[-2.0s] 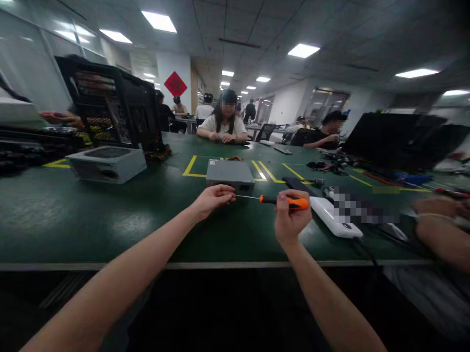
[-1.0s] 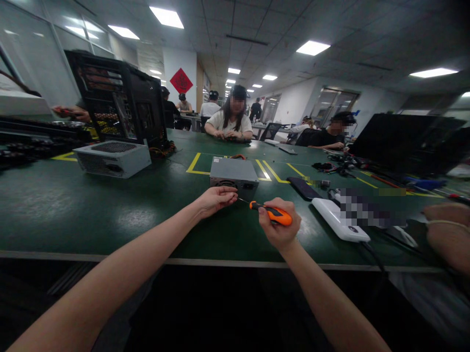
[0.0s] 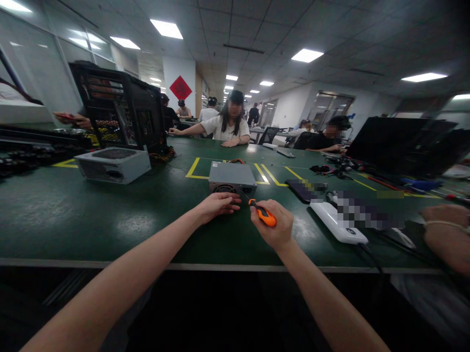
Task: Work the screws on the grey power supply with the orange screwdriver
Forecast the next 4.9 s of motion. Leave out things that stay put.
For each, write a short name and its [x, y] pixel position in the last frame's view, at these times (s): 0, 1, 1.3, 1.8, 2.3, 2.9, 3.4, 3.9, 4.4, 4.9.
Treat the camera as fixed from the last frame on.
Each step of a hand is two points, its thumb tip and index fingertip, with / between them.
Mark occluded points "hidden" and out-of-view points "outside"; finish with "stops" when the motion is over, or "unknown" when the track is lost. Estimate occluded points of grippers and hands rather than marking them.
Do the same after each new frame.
orange and black screwdriver: [259, 209] [255, 212] [251, 212] [250, 216] [239, 214] [233, 215] [232, 217] [231, 217] [230, 215] [228, 214]
grey power supply with white label: [232, 179] [232, 179] [232, 179] [233, 179] [225, 180] [221, 178] stops
left hand: [235, 199]/[240, 197] [238, 200]/[242, 192] [237, 200]/[241, 194] [233, 191]/[239, 181] [224, 190]/[229, 181] [220, 188]/[226, 179] stops
right hand: [253, 211]/[256, 209] [251, 214]/[250, 210] [248, 214]/[247, 212] [243, 221]/[243, 214] [234, 234]/[232, 228] [231, 235]/[227, 220] [224, 242]/[230, 226] [225, 239]/[229, 221] [226, 238]/[226, 218] [226, 238]/[221, 219]

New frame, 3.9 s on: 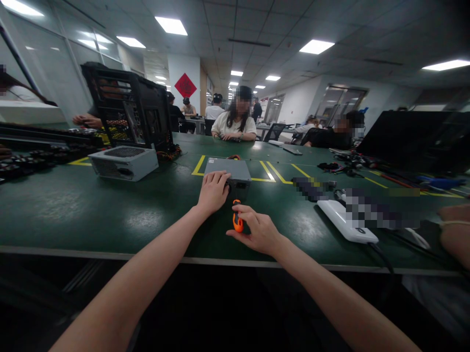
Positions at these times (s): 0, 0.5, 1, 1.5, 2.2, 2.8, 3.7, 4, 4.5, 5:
orange and black screwdriver: [237, 213] [236, 212] [235, 210] [233, 212] [240, 211] [242, 201] [245, 208] [244, 207] stops
right hand: [231, 235]/[236, 217] [233, 233]/[233, 214] [233, 234]/[228, 215] [231, 234]/[226, 217] [234, 229]/[238, 218] [243, 211]/[241, 205] [240, 217]/[245, 206] [242, 213]/[243, 203] stops

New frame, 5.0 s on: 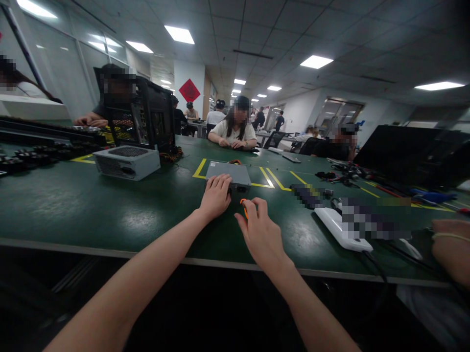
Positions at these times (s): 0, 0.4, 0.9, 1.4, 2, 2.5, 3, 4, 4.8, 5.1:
left hand: [229, 193]/[233, 180] [232, 195]/[238, 183] [234, 194]/[239, 192] [230, 191]/[238, 182] stops
right hand: [242, 215]/[244, 205] [246, 210]/[252, 208] [242, 221]/[232, 212] [238, 217]/[235, 209] [239, 219]/[230, 207] [241, 216]/[239, 204] [243, 215]/[242, 205] [241, 217]/[233, 200] [239, 212]/[236, 200] [240, 207]/[244, 199]

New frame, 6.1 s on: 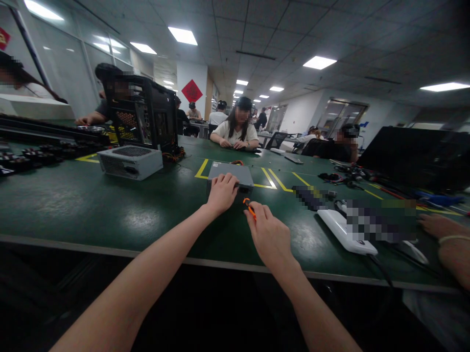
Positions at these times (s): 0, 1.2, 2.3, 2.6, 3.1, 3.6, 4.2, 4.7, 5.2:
orange and black screwdriver: [250, 208] [249, 213] [240, 216] [243, 216] [241, 216] [243, 217] [241, 216] [240, 217] [239, 220]
right hand: [247, 215]/[249, 207] [245, 217]/[248, 212] [242, 211]/[237, 209] [242, 210]/[239, 208] [242, 211]/[237, 208] [243, 208]/[239, 209] [241, 209]/[235, 206] [242, 208]/[236, 207] [240, 208]/[239, 210]

